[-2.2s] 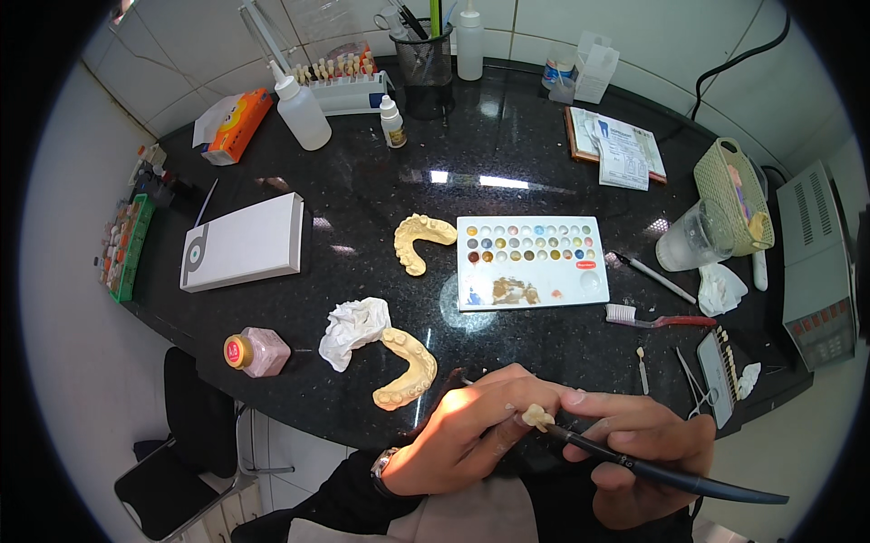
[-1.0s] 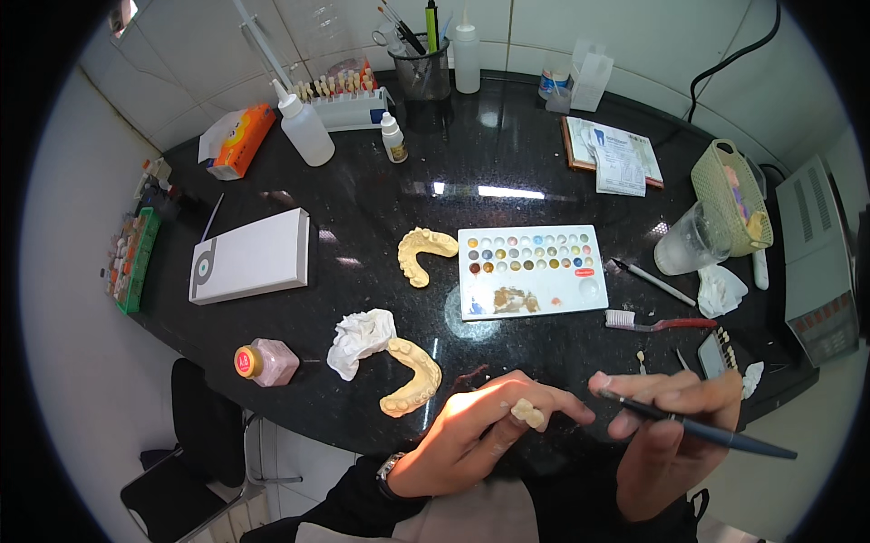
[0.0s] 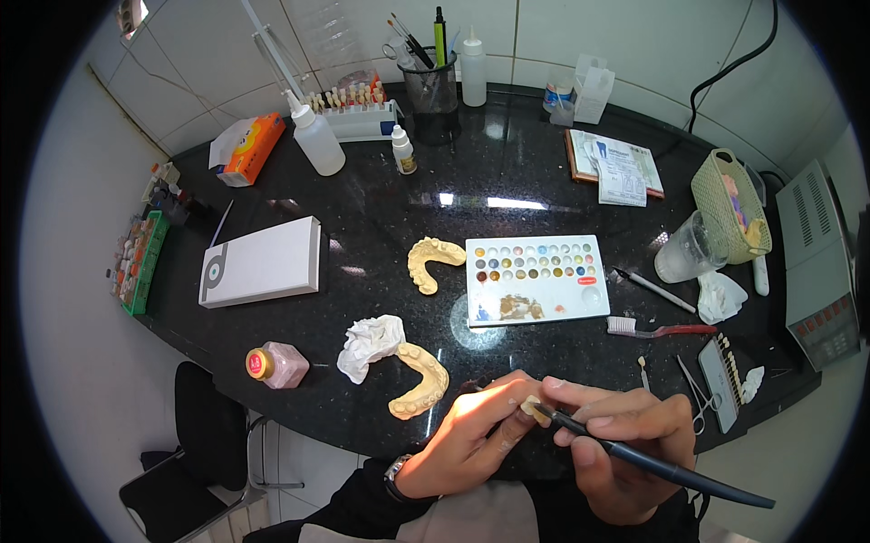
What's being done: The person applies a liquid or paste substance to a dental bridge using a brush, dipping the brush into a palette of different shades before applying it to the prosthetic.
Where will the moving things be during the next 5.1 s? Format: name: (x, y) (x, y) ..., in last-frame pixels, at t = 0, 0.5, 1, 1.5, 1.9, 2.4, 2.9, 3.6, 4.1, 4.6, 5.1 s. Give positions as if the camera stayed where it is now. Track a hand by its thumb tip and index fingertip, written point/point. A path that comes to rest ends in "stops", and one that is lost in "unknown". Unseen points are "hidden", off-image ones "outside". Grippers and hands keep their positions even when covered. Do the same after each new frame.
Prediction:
dark-handled fine brush: (655, 466) (660, 462) (660, 464) (655, 466) (656, 466) (657, 465) (701, 420) (652, 280) (552, 206) stops
ivory dental bridge on forceps: (536, 410) (537, 409) (537, 409) (535, 409) (535, 409) (536, 409) (529, 393) (464, 400) (446, 406) (500, 414) (502, 410)
left hand: (538, 417)/(544, 410) (540, 417)/(545, 410) (540, 417)/(548, 408) (539, 418)/(552, 405) (538, 417)/(552, 406) (538, 416)/(555, 402) (535, 410)/(542, 417) (473, 414)/(491, 418) (448, 410)/(474, 409) (483, 422)/(489, 419) (479, 410)/(498, 412)
right hand: (576, 440)/(609, 418) (582, 440)/(616, 418) (578, 442)/(614, 417) (577, 443)/(614, 418) (574, 442)/(611, 417) (577, 441)/(615, 417) (679, 403)/(684, 384) (577, 295)/(579, 280) (501, 260)/(516, 250) (498, 263)/(514, 253) (504, 254)/(518, 246)

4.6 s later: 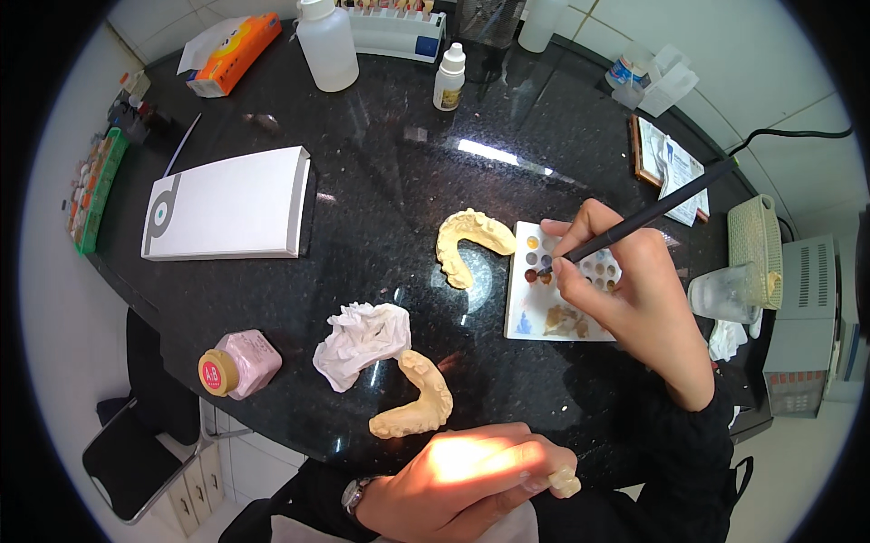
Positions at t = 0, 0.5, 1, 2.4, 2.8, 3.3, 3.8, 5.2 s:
dark-handled fine brush: (636, 220) (644, 218) (720, 480) (692, 531) (695, 529) (692, 530) stops
ivory dental bridge on forceps: (563, 481) (565, 475) (572, 452) (586, 462) stops
left hand: (543, 490)/(546, 482) (543, 479)/(552, 470) (562, 459)/(593, 442) (563, 461)/(612, 438) (574, 460)/(617, 440) (582, 460)/(614, 439) (581, 461)/(615, 439) (597, 465)/(612, 442)
right hand: (564, 269)/(584, 260) (574, 260)/(592, 254) (692, 488)/(707, 444) (655, 540)/(682, 492) (654, 534)/(682, 489) (647, 533)/(680, 492) (643, 531)/(680, 492) (638, 529)/(677, 500)

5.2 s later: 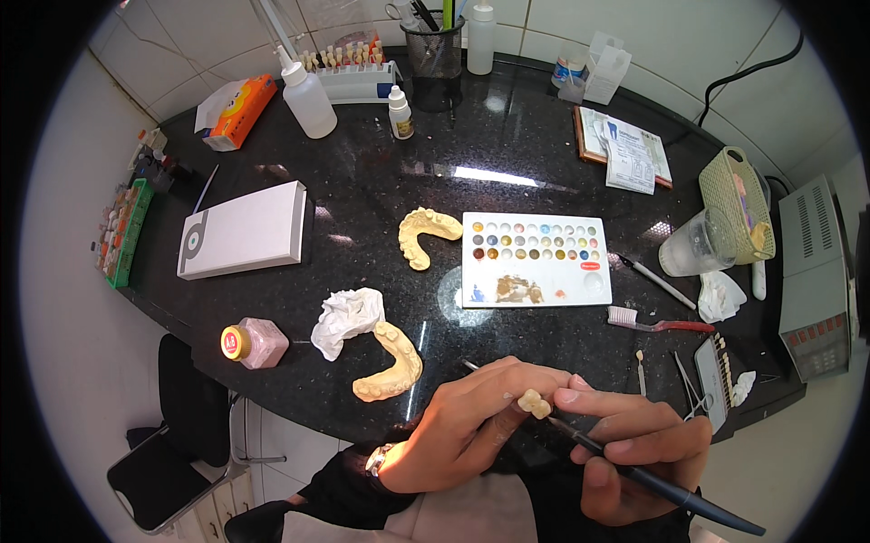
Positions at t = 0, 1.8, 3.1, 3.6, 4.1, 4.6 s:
right hand: (583, 469)/(628, 436) (571, 464)/(619, 436) stops

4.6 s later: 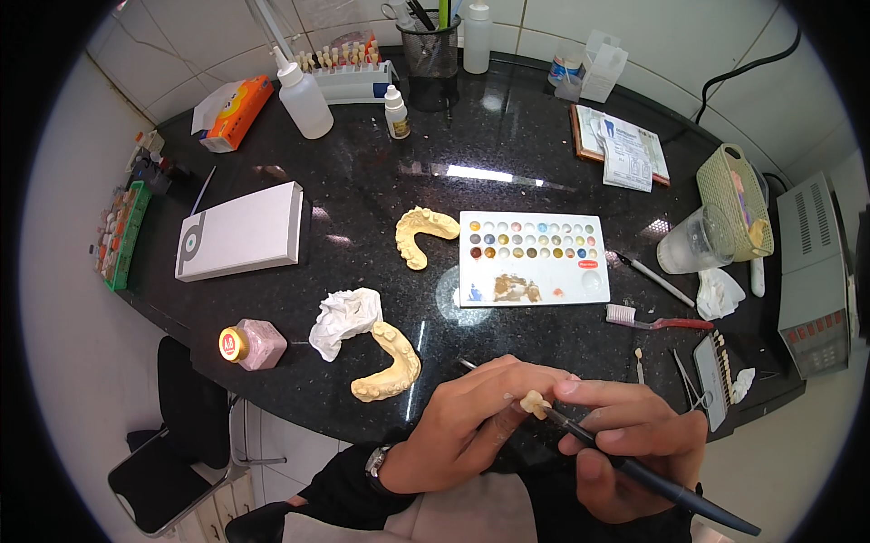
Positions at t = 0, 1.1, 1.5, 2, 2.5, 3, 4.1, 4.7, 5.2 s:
dark-handled fine brush: (648, 476) (648, 476) (649, 476) (653, 473) (662, 466) (690, 444) (689, 488) (703, 470) (656, 488)
ivory dental bridge on forceps: (536, 405) (537, 403) (538, 403) (535, 403) (534, 397) (547, 385) (566, 411) (569, 410) (566, 336)
left hand: (531, 410)/(560, 382) (537, 408)/(558, 383) (532, 408)/(562, 383) (529, 410)/(561, 381) (530, 403)/(556, 381) (551, 397)/(570, 390) (565, 413)/(590, 394) (567, 417)/(584, 413) (566, 361)/(570, 379)
right hand: (569, 459)/(620, 428) (566, 459)/(615, 427) (569, 458)/(617, 427) (578, 460)/(627, 424) (600, 453)/(639, 416) (642, 429)/(662, 402) (635, 481)/(662, 445) (725, 469)/(688, 417) (615, 478)/(641, 455)

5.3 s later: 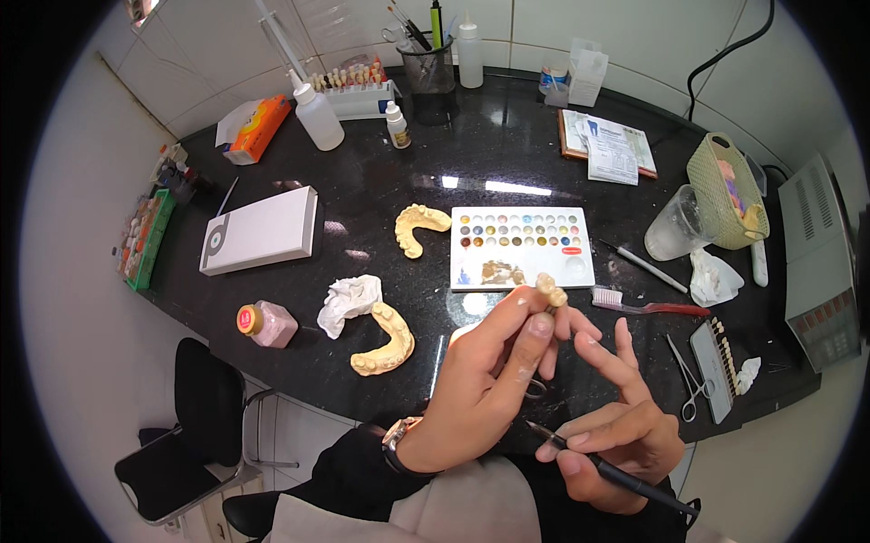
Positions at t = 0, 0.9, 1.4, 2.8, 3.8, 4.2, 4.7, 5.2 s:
dark-handled fine brush: (608, 470) (600, 469) (678, 432) (662, 419) (667, 435) stops
ivory dental bridge on forceps: (551, 291) (548, 287) (569, 376) stops
left hand: (544, 316)/(553, 336) (547, 317)/(557, 334) (566, 378)/(583, 372) (559, 377)/(575, 364) stops
right hand: (565, 447)/(587, 433) (547, 446)/(555, 442) (648, 411)/(668, 389) (634, 397)/(647, 376) (636, 408)/(655, 387) (633, 407)/(652, 387) (626, 413)/(651, 387) (622, 409)/(648, 388)

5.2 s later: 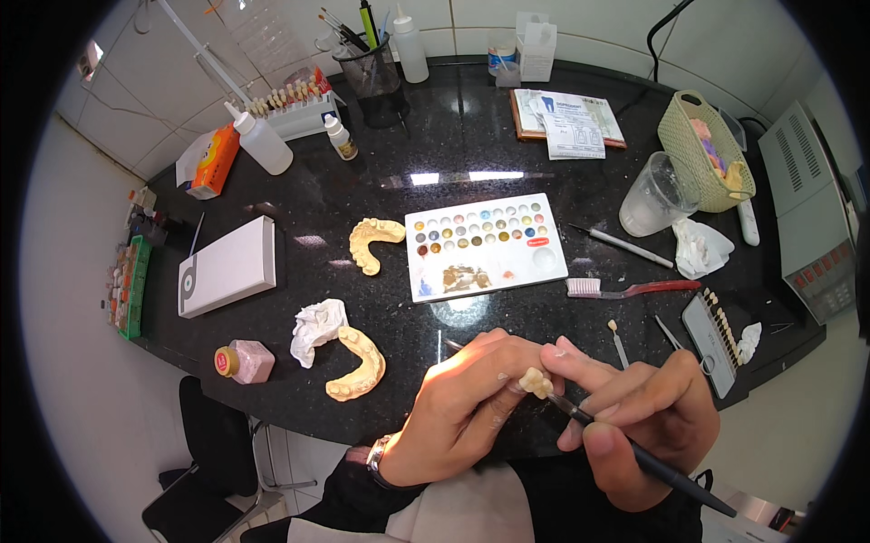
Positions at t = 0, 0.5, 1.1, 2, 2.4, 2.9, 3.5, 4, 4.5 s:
dark-handled fine brush: (640, 457) (640, 457) (642, 456) (676, 437) (675, 473) (651, 494) (632, 514) (600, 528) (605, 524)
ivory dental bridge on forceps: (536, 383) (536, 382) (537, 380) (520, 372) (533, 406) (529, 423) (511, 421) (521, 435) (523, 435)
left hand: (532, 384)/(549, 373) (531, 385)/(548, 376) (532, 381)/(549, 375) (531, 379)/(541, 377) (543, 418)/(557, 413) (539, 428)/(559, 409) (509, 414)/(534, 408) (502, 416)/(534, 403) (501, 418)/(540, 402)
right hand: (591, 435)/(625, 402) (595, 430)/(625, 400) (595, 425)/(624, 400) (655, 396)/(670, 383) (662, 444)/(675, 426) (626, 467)/(644, 450) (586, 487)/(619, 467) (550, 500)/(585, 484) (555, 498)/(588, 480)

